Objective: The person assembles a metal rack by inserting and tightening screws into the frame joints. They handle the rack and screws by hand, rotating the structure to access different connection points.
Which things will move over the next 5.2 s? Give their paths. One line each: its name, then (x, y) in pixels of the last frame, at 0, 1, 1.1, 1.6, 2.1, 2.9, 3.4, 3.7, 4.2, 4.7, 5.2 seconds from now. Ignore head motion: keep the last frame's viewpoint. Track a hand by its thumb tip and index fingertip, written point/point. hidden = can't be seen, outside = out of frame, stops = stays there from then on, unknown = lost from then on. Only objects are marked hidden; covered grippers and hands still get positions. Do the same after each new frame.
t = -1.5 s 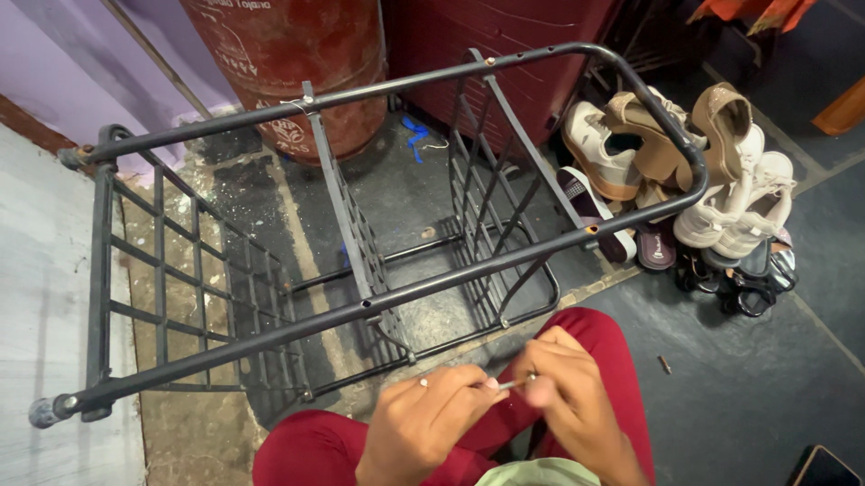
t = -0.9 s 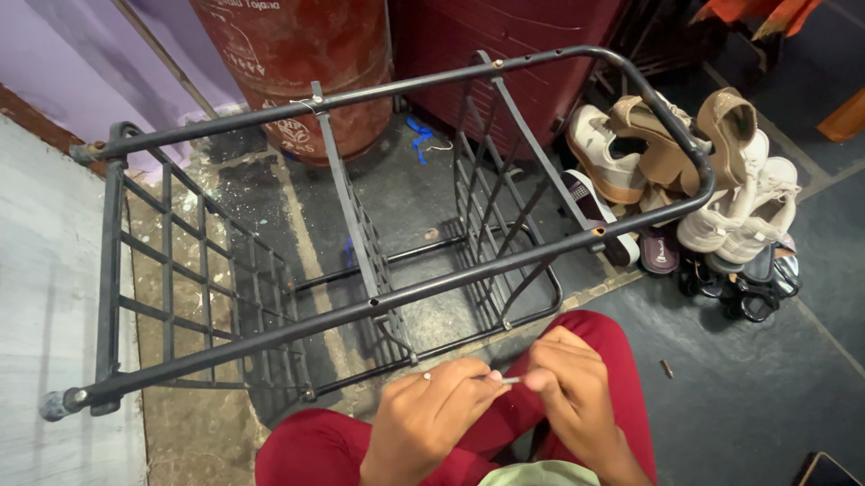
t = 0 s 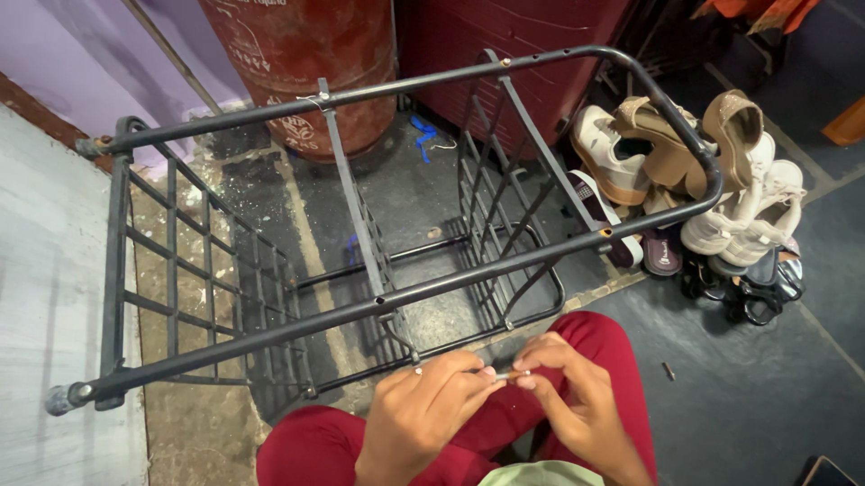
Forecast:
silver bolt with nut: (511, 375) (510, 374) (509, 373) (508, 375) (506, 373) (508, 379) (511, 377) (511, 376) (514, 377) (522, 373) (706, 340)
left hand: (499, 387)/(480, 377) (499, 384)/(484, 377) (498, 384)/(482, 377) (500, 385)/(481, 376) (497, 382)/(481, 375) (505, 388)/(490, 378) (508, 387)/(495, 376) (504, 385)/(492, 377) (510, 387)/(495, 377) (515, 385)/(508, 374) (506, 372)/(492, 334)
right hand: (522, 382)/(525, 370) (533, 380)/(525, 363) (522, 388)/(527, 358) (527, 379)/(523, 361) (525, 377)/(521, 369) (522, 371)/(524, 373) (527, 369)/(526, 374) (532, 379)/(528, 358) (534, 377)/(527, 367) (530, 368)/(535, 384) (706, 345)/(703, 337)

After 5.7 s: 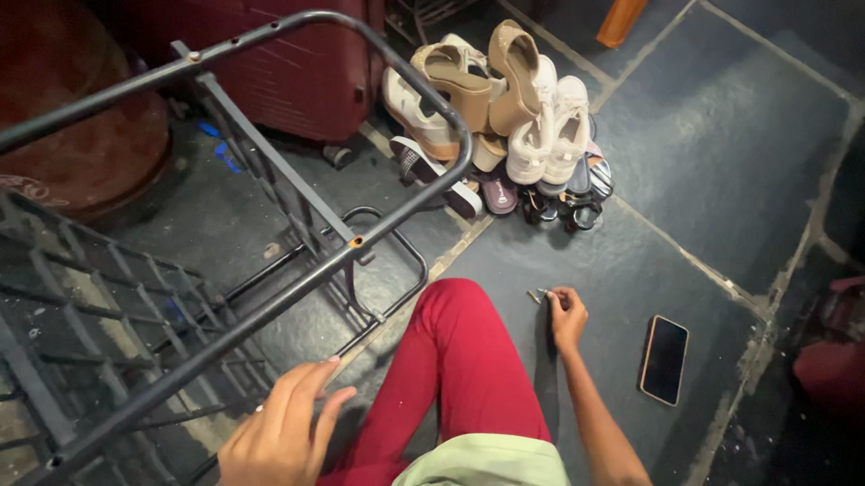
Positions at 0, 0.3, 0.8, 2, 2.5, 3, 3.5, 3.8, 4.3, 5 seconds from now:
black metal rack: (115, 317) (115, 317) (115, 317) (213, 255) (138, 313) (107, 329) (48, 355) (64, 347) (72, 340) (77, 332)
silver bolt with nut: (545, 292) (536, 290) hidden hidden hidden outside stops
left hand: (345, 390)/(324, 362) (332, 385)/(309, 360) outside/(176, 478) outside outside outside outside outside outside outside
right hand: (550, 286)/(554, 285) (545, 285)/(550, 286) (478, 279)/(473, 277) (396, 179)/(399, 175) (290, 425)/(287, 420) outside outside outside outside outside

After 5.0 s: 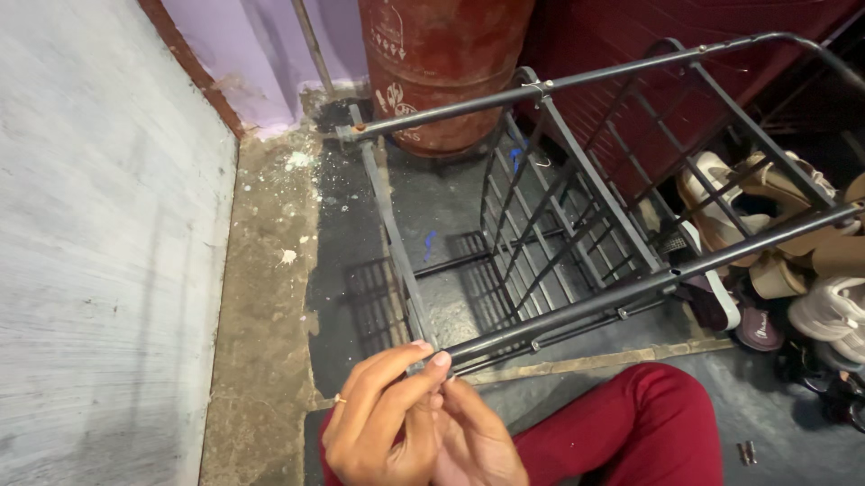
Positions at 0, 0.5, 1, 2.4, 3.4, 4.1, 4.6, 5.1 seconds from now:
left hand: (421, 376)/(433, 356) (428, 374)/(435, 355) (420, 374)/(435, 352) (430, 375)/(438, 352) (257, 160)/(268, 150) (200, 231)/(141, 200) (414, 378)/(416, 351) (433, 378)/(440, 350)
right hand: (450, 379)/(422, 363) (458, 374)/(434, 362) (458, 371)/(433, 361) (458, 367)/(438, 363) (453, 372)/(441, 377) (460, 366)/(446, 377) (449, 360)/(434, 366) (454, 363)/(437, 360)

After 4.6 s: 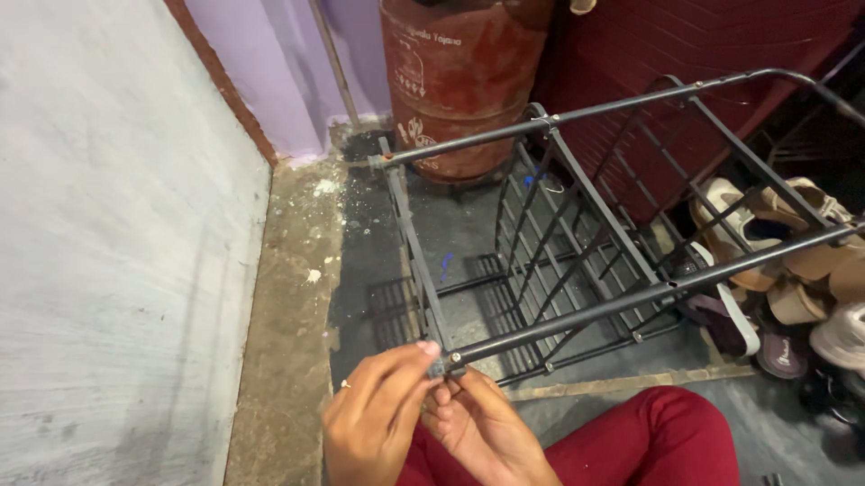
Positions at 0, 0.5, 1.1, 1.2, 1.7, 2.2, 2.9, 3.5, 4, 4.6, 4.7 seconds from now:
left hand: (427, 375)/(429, 349) (444, 377)/(449, 349) (452, 388)/(448, 352) (451, 386)/(447, 350) (452, 383)/(446, 348) stops
right hand: (461, 366)/(446, 371) (465, 370)/(450, 367) (453, 379)/(469, 362) (459, 381)/(471, 361) (444, 380)/(470, 359) (446, 380)/(468, 367) (463, 374)/(468, 364) (458, 373)/(465, 366) (455, 371)/(464, 358) (450, 372)/(467, 364) (444, 373)/(471, 360)

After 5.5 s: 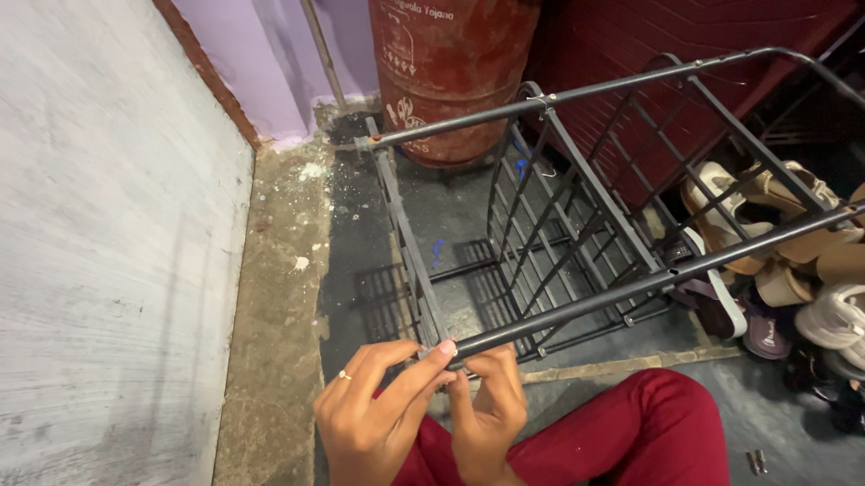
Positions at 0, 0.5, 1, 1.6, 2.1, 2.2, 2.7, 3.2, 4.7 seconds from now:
black metal rack: (572, 225) (572, 227) (572, 225) (570, 229) (572, 228) (572, 228) (575, 228) (601, 229) (584, 222)
rusty bolt with nut: hidden hidden hidden hidden hidden hidden (455, 350) (478, 355) (597, 417)
left hand: (447, 377)/(443, 340) (446, 376)/(442, 341) (448, 378)/(441, 342) (447, 378)/(440, 343) (447, 379)/(440, 343) (448, 378)/(441, 342) (457, 353)/(446, 340) (489, 353)/(466, 351) (570, 417)/(566, 408)
right hand: (445, 370)/(460, 364) (448, 369)/(460, 365) (444, 368)/(457, 359) (438, 369)/(460, 364) (443, 369)/(463, 371) (438, 370)/(462, 376) (473, 401)/(474, 386) (517, 402)/(517, 388) (631, 420)/(640, 409)

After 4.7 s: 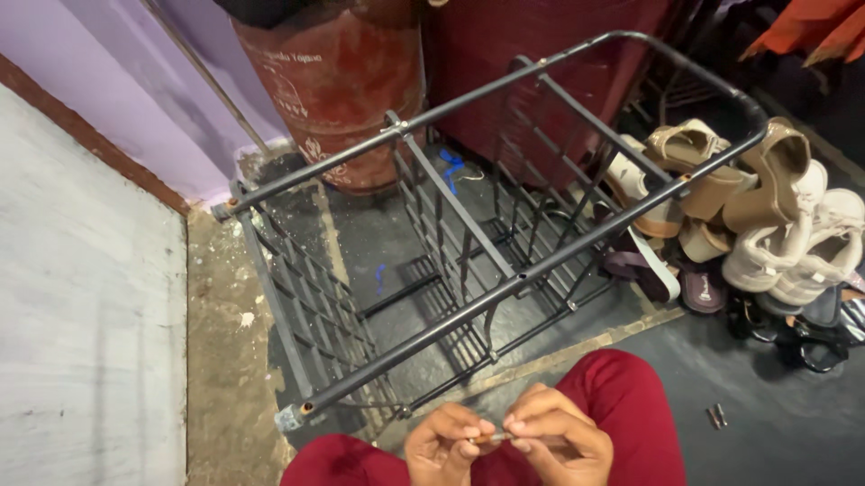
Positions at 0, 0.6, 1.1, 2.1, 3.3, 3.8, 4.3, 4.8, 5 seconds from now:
rusty bolt with nut: (492, 439) (529, 421) (541, 422) (524, 410) (522, 379) (520, 384) (505, 391) (505, 391) (507, 399)
left hand: (473, 443)/(473, 433) (501, 424)/(501, 424) (507, 429)/(510, 427) (504, 409)/(502, 410) (463, 388)/(464, 386) (481, 397)/(458, 346) (492, 398)/(489, 389) (474, 396)/(475, 388) (420, 371)/(424, 347)
right hand: (515, 438)/(519, 426) (548, 421)/(538, 407) (587, 414)/(543, 426) (539, 390)/(533, 414) (536, 386)/(543, 374) (530, 390)/(536, 376) (511, 402)/(517, 386) (515, 403)/(522, 385) (517, 409)/(522, 391)

